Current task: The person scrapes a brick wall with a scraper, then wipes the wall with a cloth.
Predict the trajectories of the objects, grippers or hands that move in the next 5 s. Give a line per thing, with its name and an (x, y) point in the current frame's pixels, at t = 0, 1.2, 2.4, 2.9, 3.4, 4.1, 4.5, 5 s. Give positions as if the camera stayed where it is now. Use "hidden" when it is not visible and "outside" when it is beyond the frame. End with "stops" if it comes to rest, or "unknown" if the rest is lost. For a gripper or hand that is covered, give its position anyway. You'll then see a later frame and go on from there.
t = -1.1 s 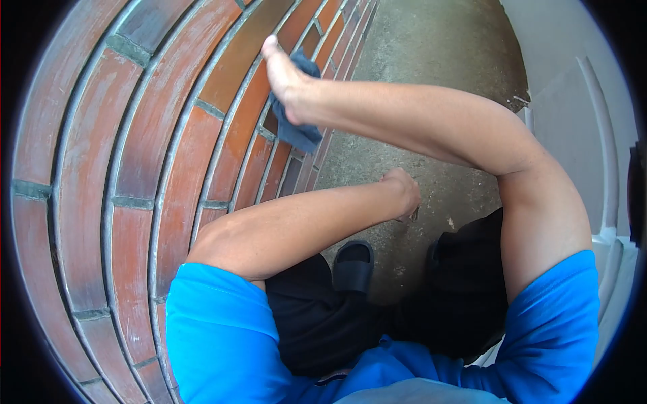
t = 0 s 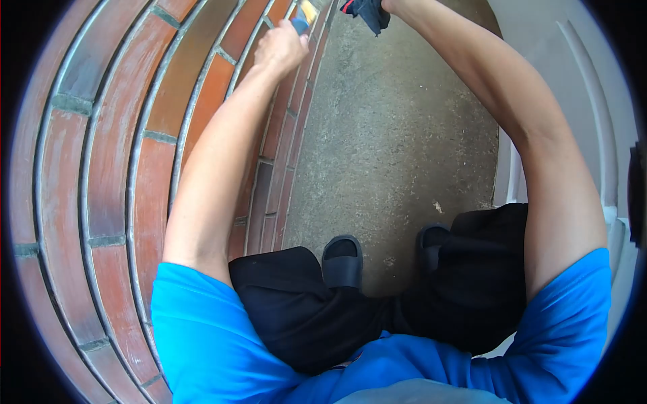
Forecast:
dark gray cloth with red trim: hidden (280, 192) (440, 51) (430, 46) (435, 52) (434, 56) (432, 56) (435, 62)
blue-handled metal scraper: hidden (292, 19) (362, 79) stops

